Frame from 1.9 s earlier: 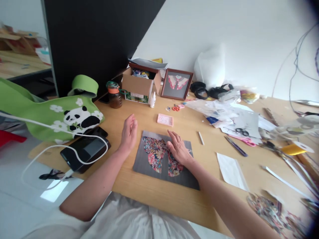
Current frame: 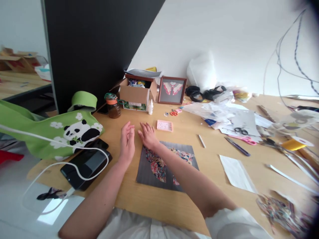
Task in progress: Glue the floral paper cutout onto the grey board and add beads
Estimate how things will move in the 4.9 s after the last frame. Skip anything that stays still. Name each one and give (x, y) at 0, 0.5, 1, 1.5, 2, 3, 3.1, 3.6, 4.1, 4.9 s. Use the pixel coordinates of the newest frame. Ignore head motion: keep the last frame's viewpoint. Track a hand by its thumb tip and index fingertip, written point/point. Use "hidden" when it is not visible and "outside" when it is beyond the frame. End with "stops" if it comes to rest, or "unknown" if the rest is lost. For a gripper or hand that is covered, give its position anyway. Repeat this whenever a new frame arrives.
grey board with floral paper cutout: (168, 163) (168, 163) (168, 163) (168, 163) (168, 163) (168, 163) (168, 163) (168, 163) (169, 163) (167, 151)
left hand: (132, 128)/(130, 122) (136, 129)/(137, 125) (160, 152)/(162, 143) (160, 153)/(160, 142) (158, 151)/(158, 140) (152, 141)/(150, 130) (150, 139)/(147, 128) (146, 136)/(144, 126) (145, 169)/(151, 144) (145, 157)/(145, 137)
right hand: (139, 131)/(141, 123) (145, 129)/(147, 122) (207, 126)/(204, 121) (170, 138)/(173, 128) (181, 131)/(181, 124) (161, 145)/(163, 133) (154, 149)/(156, 136) (171, 142)/(172, 129) (187, 181)/(188, 148) (158, 136)/(159, 121)

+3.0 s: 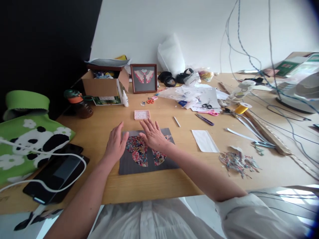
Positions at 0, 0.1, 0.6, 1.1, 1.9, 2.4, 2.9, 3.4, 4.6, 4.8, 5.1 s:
grey board with floral paper cutout: (149, 149) (149, 149) (149, 149) (150, 149) (147, 139) stops
left hand: (127, 133)/(124, 123) (125, 132)/(120, 121) (119, 129)/(116, 120) (128, 162)/(130, 136) (127, 150)/(123, 131) (124, 148)/(121, 137) (128, 145)/(128, 139) (128, 143)/(130, 139) (141, 152)/(145, 154) (142, 152)/(146, 154) (140, 150)/(146, 151)
right hand: (138, 135)/(139, 123) (132, 141)/(133, 128) (146, 129)/(146, 117) (168, 160)/(165, 131) (133, 126)/(132, 112) (121, 132)/(119, 122) (138, 126)/(138, 116) (139, 129)/(140, 117) (162, 151)/(152, 150) (160, 152)/(153, 153) (162, 150)/(151, 147)

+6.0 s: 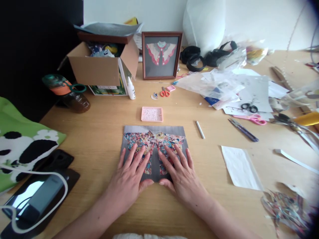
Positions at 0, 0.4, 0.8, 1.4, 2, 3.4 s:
left hand: (152, 178)/(151, 154) (156, 173)/(153, 152) (155, 174)/(152, 152) (150, 169)/(145, 148) (152, 155)/(150, 138) (153, 157)/(154, 143)
right hand: (158, 181)/(159, 153) (157, 181)/(159, 155) (158, 180)/(160, 153) (166, 171)/(169, 147) (158, 166)/(163, 141) (153, 165)/(155, 144)

